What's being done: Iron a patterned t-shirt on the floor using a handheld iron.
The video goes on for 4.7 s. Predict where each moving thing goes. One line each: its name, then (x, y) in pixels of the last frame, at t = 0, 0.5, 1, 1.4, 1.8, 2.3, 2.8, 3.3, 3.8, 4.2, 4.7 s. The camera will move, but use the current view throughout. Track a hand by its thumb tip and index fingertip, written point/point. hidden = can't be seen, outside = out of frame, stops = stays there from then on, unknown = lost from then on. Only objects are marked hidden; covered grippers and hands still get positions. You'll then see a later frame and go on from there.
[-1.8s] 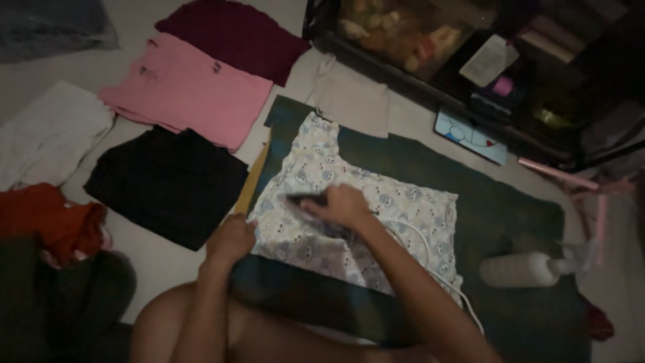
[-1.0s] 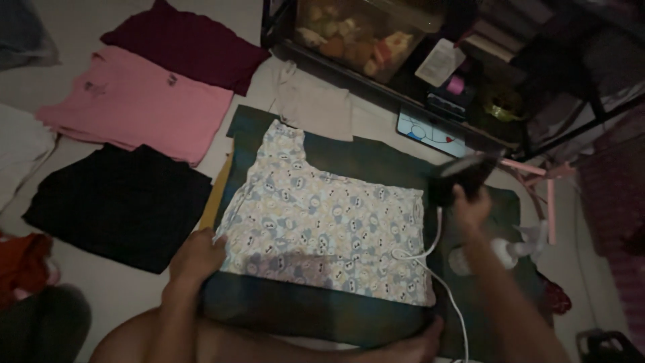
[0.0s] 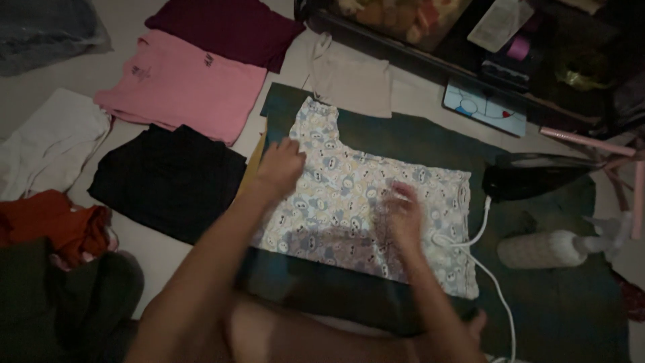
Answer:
white and blue patterned t-shirt: (358, 207) (356, 215) (354, 220) stops
left hand: (292, 175)/(298, 165) (287, 201)/(289, 198) (272, 223)/(281, 203) (271, 233)/(270, 215) (271, 244)/(263, 223) (264, 236)/(261, 212) (274, 244)/(271, 206) (286, 241)/(294, 209) (286, 239)/(294, 208) (289, 243)/(297, 211) (316, 267)/(325, 232)
right hand: (392, 205)/(400, 188) (337, 213)/(338, 203) (320, 244)/(315, 224) (305, 250)/(308, 220) (306, 243)/(301, 215) (341, 237)/(341, 222) (294, 253)/(304, 219) (299, 241)/(310, 211) (392, 260)/(414, 233) (447, 273)/(453, 252) (541, 276)/(542, 267)

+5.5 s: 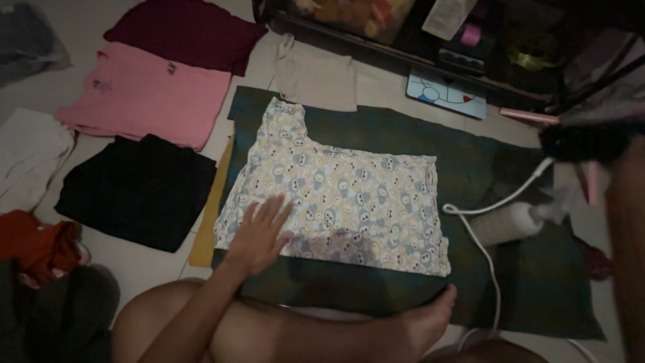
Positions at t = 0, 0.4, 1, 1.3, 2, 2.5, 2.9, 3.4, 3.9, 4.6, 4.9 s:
black corded iron: (590, 141) (522, 104) (308, 217) (278, 214) (305, 225) (372, 231) (425, 236) (497, 153) (490, 166) (491, 179) (491, 179)
left hand: (290, 234)/(291, 202) (276, 202)/(267, 173) (239, 195)/(235, 181) (229, 208)/(221, 212) (249, 230)/(218, 216) (249, 232)/(218, 213) (249, 233)/(221, 218) (250, 230)/(223, 217) (297, 206)/(293, 180) (297, 265)/(308, 237) (293, 253)/(307, 230)
right hand: (615, 153)/(613, 151) (533, 86)/(560, 76) (299, 206)/(315, 198) (264, 212)/(277, 201) (293, 221)/(307, 214) (367, 213)/(384, 209) (418, 217)/(434, 210) (504, 163)/(522, 160) (480, 178)/(491, 178) (336, 265)/(342, 229) (351, 268)/(339, 229)

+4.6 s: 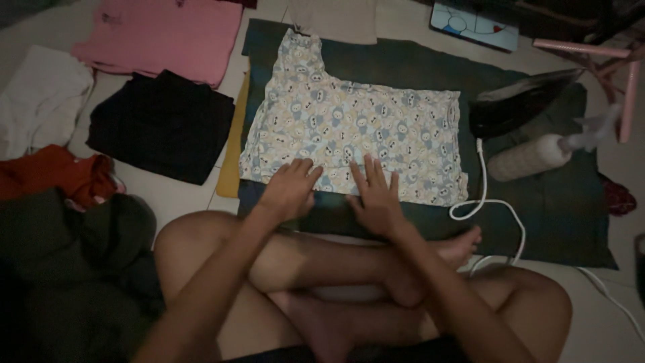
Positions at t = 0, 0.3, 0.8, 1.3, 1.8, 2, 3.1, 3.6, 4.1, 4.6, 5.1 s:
black corded iron: (516, 104) (516, 104) (516, 104) (516, 104) (516, 104) (516, 104) (516, 104) (516, 104) (503, 98) (347, 25) (309, 46)
white and blue patterned t-shirt: (348, 133) (348, 133) (345, 149) (340, 155) (342, 158) (337, 159) (344, 152) (349, 156) (350, 159) (341, 146) (335, 141)
left hand: (310, 194)/(320, 167) (305, 186)/(320, 164) (300, 205)/(316, 182) (312, 145)/(312, 132) (297, 56)/(286, 63) (295, 51)/(290, 59) (299, 48)/(289, 59) (293, 68)/(287, 68) (292, 53)/(285, 59) (278, 78)/(270, 80) (269, 76)/(266, 81)
right hand: (348, 196)/(354, 160) (361, 199)/(351, 162) (371, 213)/(349, 179) (352, 178)/(349, 142) (329, 74)/(331, 77) (333, 74)/(330, 74) (341, 51)/(348, 48) (522, 143)/(555, 138) (508, 106)/(529, 100) (343, 26)/(366, 23) (299, 55)/(318, 54)

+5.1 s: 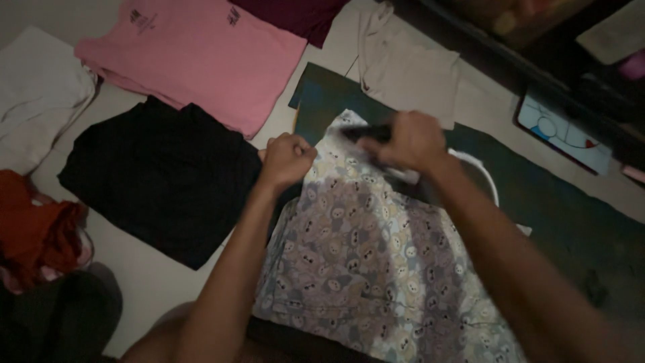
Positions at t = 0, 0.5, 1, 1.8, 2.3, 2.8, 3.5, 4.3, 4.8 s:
black corded iron: (383, 153) (373, 149) (375, 149) (369, 154) (497, 144) (644, 249) outside stops
white and blue patterned t-shirt: (378, 262) (377, 260) (368, 265) (377, 266) (380, 275) (374, 278) (394, 288) (397, 307) (381, 278)
left hand: (312, 154)/(305, 156) (310, 152)/(301, 157) (305, 156)/(296, 159) (309, 161)/(300, 164) (310, 160)/(301, 165) (313, 162)/(298, 165) (354, 173)/(380, 128) (329, 181)/(329, 169) (345, 151)/(337, 146)
right hand: (361, 148)/(383, 146) (354, 142)/(392, 146) (349, 148)/(385, 146) (350, 151)/(380, 140) (518, 143)/(522, 138) (618, 251)/(644, 255) (523, 277)/(534, 243) (522, 352)/(538, 330) (513, 284)/(524, 249)

